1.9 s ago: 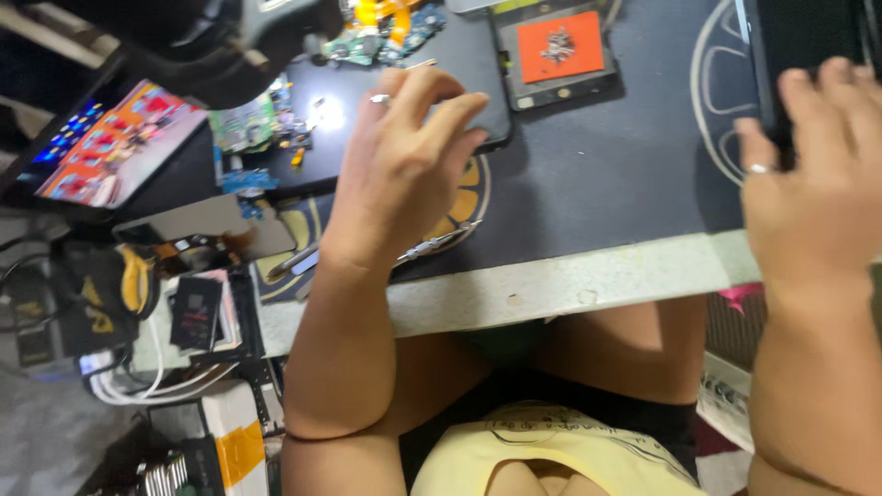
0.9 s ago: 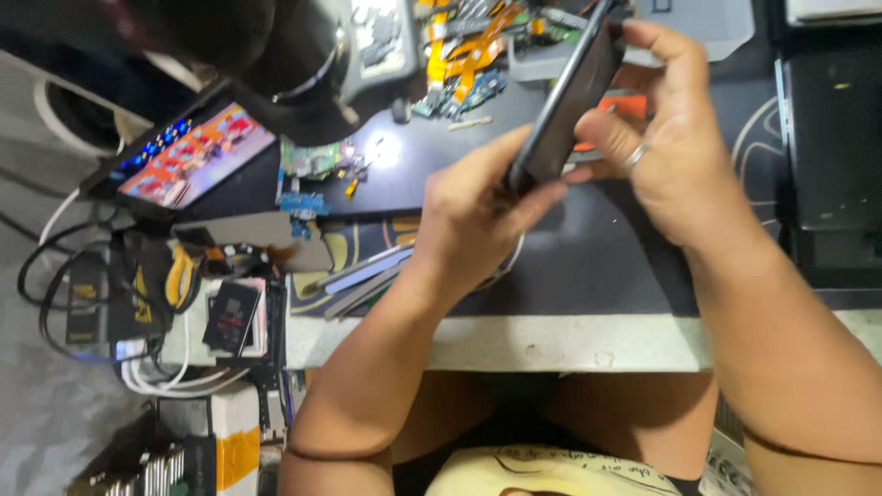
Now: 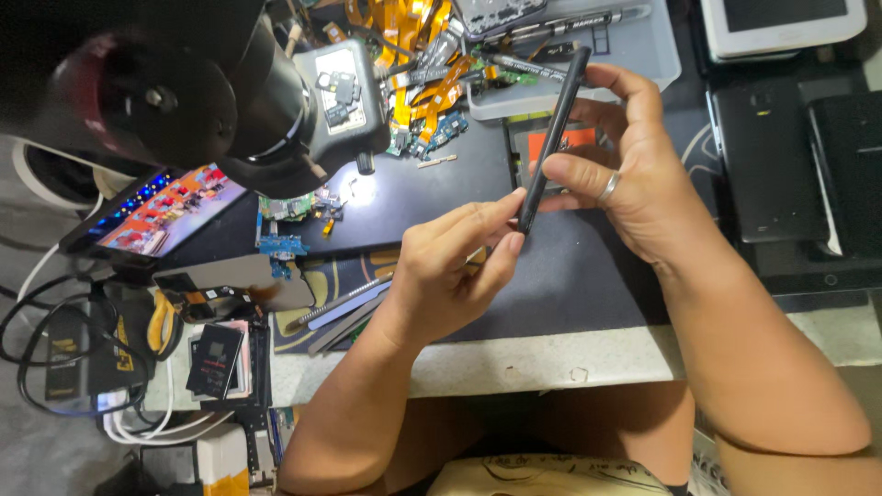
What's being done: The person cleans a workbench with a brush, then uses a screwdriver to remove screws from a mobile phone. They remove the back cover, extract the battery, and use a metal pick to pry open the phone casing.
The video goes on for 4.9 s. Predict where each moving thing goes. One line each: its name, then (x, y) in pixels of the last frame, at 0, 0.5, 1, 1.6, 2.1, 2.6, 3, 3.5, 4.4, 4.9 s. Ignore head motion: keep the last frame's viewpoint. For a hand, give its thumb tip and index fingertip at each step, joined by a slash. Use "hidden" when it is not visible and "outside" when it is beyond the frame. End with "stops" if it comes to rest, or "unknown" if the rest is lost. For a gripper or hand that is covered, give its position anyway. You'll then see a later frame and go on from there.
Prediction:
black Lenovo phone: (554, 141) (557, 143) (558, 119) (566, 106) (573, 110) (581, 110) (578, 108) (574, 115) (547, 163) (536, 207)
black phone back cover: (550, 141) (552, 143) (555, 117) (565, 101) (572, 106) (579, 105) (572, 105) (569, 112) hidden hidden
left hand: (515, 236)/(520, 190) (516, 243)/(522, 199) (498, 231)/(499, 187) (488, 225)/(480, 185) (506, 233)/(498, 175) (508, 236)/(507, 180) (518, 242)/(522, 192) (511, 231)/(525, 194) (483, 237)/(468, 160) (492, 250)/(485, 166)
right hand: (548, 164)/(593, 70) (549, 182)/(606, 61) (525, 214)/(605, 56) (516, 227)/(633, 86) (533, 216)/(621, 101) (537, 215)/(638, 87) (556, 222)/(634, 53) (559, 208)/(623, 44) (521, 253)/(534, 119) (517, 261)/(505, 170)

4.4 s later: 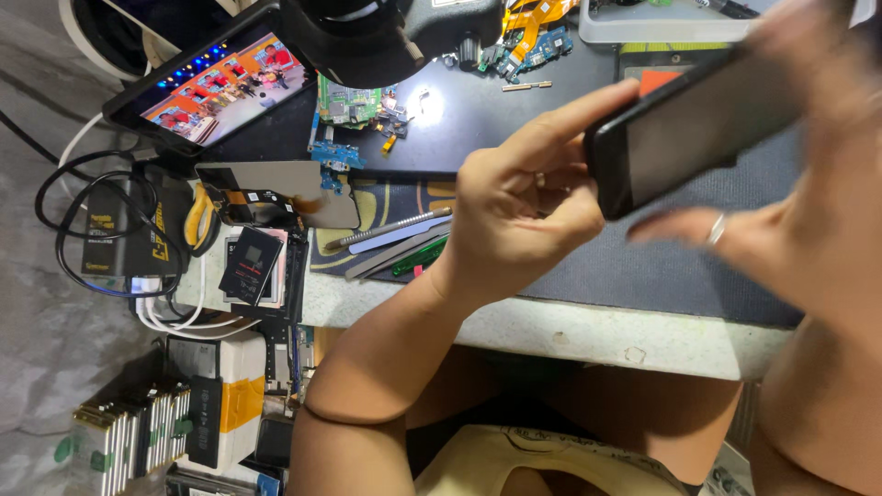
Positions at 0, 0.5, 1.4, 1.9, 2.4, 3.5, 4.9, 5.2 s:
black Lenovo phone: (703, 121) (667, 173) (657, 169) (659, 159) (668, 162) (677, 167) (654, 159) (657, 155)
left hand: (595, 195)/(612, 96) (610, 212)/(633, 108) (600, 220)/(641, 174) (601, 220)/(636, 181) (612, 215)/(652, 171) (617, 198)/(646, 159) (607, 208)/(646, 171) (607, 209)/(637, 178)
right hand: (635, 224)/(741, 50) (621, 232)/(664, 116) (601, 224)/(710, 117) (592, 217)/(721, 113) (602, 208)/(737, 125) (614, 200)/(723, 110) (605, 207)/(691, 135) (603, 208)/(678, 150)

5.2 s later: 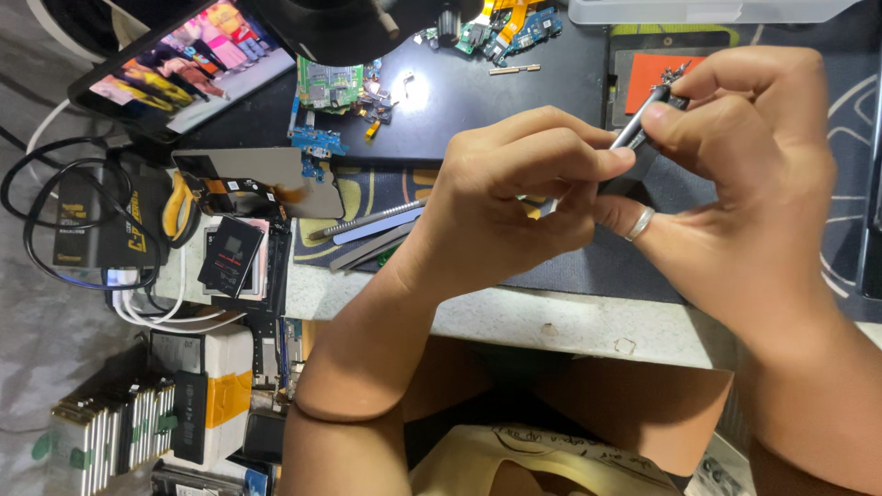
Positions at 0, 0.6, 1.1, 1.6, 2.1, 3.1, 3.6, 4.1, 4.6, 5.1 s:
black Lenovo phone: (637, 138) (656, 127) (681, 112) (667, 119) (659, 129) (709, 111) (743, 125) (712, 109) (773, 89) (780, 80)
black phone back cover: (628, 132) (652, 120) (677, 108) (664, 115) (656, 125) (699, 108) (722, 114) (666, 111) (624, 102) (600, 128)
left hand: (588, 194)/(615, 161) (610, 184)/(637, 152) (627, 193)/(649, 115) (620, 184)/(639, 119) (618, 176)/(633, 124) (622, 208)/(650, 110) (651, 246)/(635, 128) (654, 223)/(625, 103) (589, 131)/(610, 89) (556, 163)/(566, 91)
right hand: (586, 194)/(657, 132) (608, 185)/(667, 139) (644, 161)/(707, 118) (638, 167)/(690, 133) (637, 173)/(680, 129) (754, 113)/(777, 71) (820, 112)/(814, 70) (765, 106)/(737, 51) outside/(789, 37) outside/(813, 26)

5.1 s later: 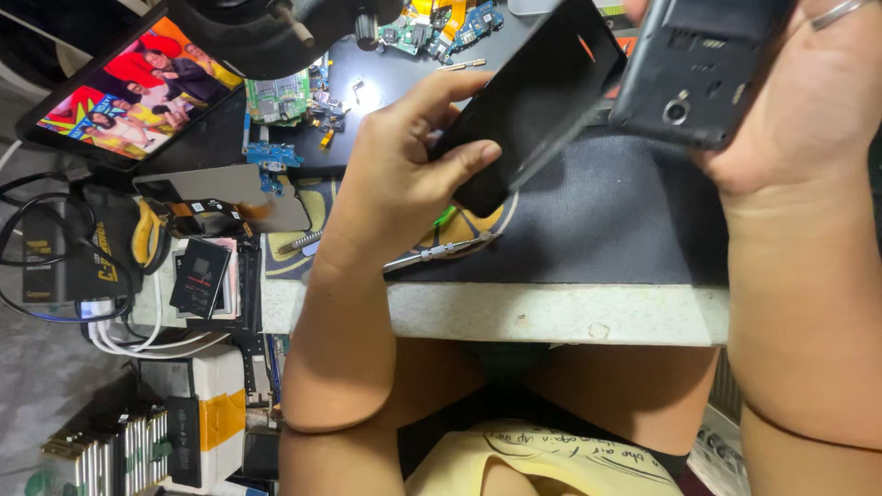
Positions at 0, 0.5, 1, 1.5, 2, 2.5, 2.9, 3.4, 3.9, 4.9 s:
black Lenovo phone: (706, 44) (629, 72) (669, 63) (609, 81) (643, 59) (708, 62) (693, 194) (601, 241) (581, 233) (590, 260)
black phone back cover: (531, 107) (482, 127) (447, 114) (433, 114) (433, 114) (518, 258) (448, 125) (447, 107) stops
black phone battery: (719, 14) (633, 43) (681, 30) (620, 67) (674, 38) (755, 48) (710, 201) (611, 261) (602, 266) (583, 279)
left hand: (500, 147)/(497, 76) (486, 190)/(444, 57) (443, 167)/(441, 110) (560, 173)/(525, 91) (509, 194)/(495, 124) (501, 298)/(497, 274) (435, 178)/(441, 148) (434, 272)/(437, 249) (428, 274)/(439, 250) (349, 274)/(353, 249)
right hand: outside (710, 2)/(625, 20) (724, 7)/outside (645, 57)/outside (721, 17)/(731, 2) (822, 30)/(821, 15) (748, 173)/(791, 143) (625, 260)/(659, 261) (559, 261)/(549, 178) (597, 298)/(585, 205)

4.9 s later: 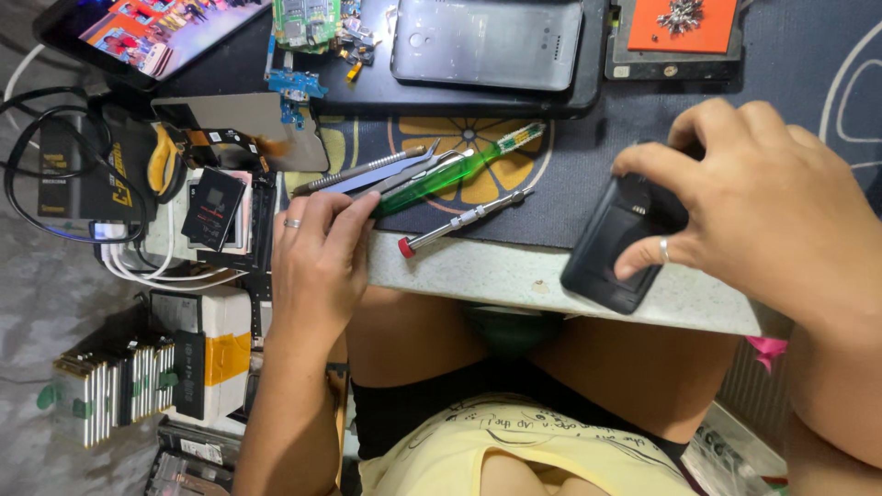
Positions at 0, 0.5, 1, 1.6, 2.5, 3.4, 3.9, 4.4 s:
black Lenovo phone: (627, 231) (616, 222) (612, 225) (617, 228) (616, 224) (611, 225) (606, 224) (602, 233)
black phone battery: (616, 251) (609, 241) (605, 245) (610, 254) (606, 238) (606, 237) (602, 237) (600, 248)
metal pry pick: (407, 175) (407, 175) (406, 172) (406, 178) (521, 326) (592, 264) (574, 347) (561, 345)
green toothbrush: (452, 172) (452, 172) (452, 172) (474, 201) (487, 192) stops
left hand: (366, 223)/(372, 197) (356, 227)/(380, 189) (390, 213)/(412, 182) (392, 204)/(407, 173) (537, 301)/(534, 287) (606, 275)/(591, 249) (574, 315)/(549, 368) (574, 322)/(540, 365)
right hand: (630, 272)/(631, 169) (603, 238)/(610, 140) (576, 214)/(576, 155) (564, 202)/(528, 161) (664, 235)/(616, 162) (663, 236)/(608, 162) (660, 237)/(606, 162) (626, 278)/(558, 222)

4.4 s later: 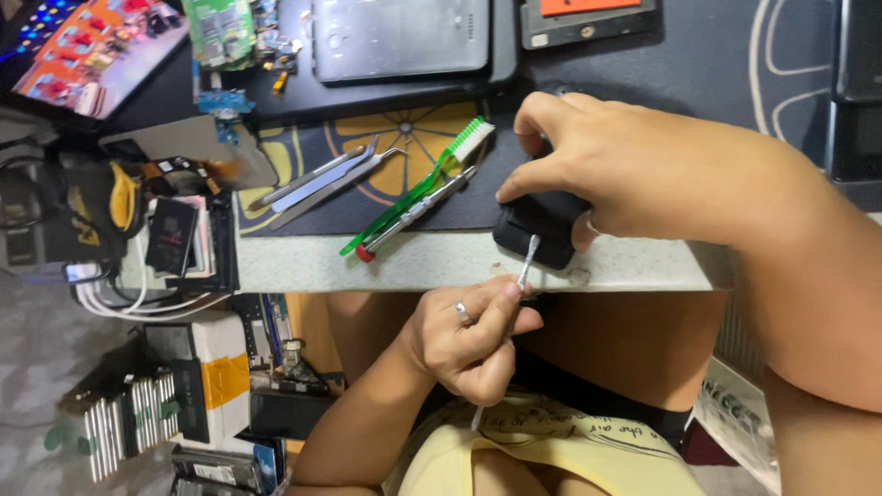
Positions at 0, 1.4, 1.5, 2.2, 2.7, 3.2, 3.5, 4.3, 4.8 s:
black Lenovo phone: (549, 200) (561, 170) (561, 170) (561, 170) (561, 170) (561, 170) (561, 170) (547, 173) (540, 169)
black phone battery: (546, 216) (221, 211) (136, 221) (152, 225) stops
metal pry pick: (507, 324) (104, 257) (71, 252) (103, 226) (116, 238) (277, 241) (411, 243) (362, 192) (349, 233)
left hand: (532, 296)/(497, 346) (278, 235)/(224, 220) (192, 235)/(123, 229) (177, 243)/(99, 236) (189, 241)/(128, 246) (183, 278)/(232, 262) (415, 251)/(449, 233) (380, 197)/(409, 190) (396, 216)/(396, 193)
right hand: (582, 242)/(501, 195) (503, 199)/(482, 141) (525, 124)/(543, 88) (571, 47)/(649, 52) (574, 43)/(651, 54) (653, 26)/(646, 17) (678, 105)/(599, 60) (619, 200)/(607, 92) (643, 63)/(685, 52)

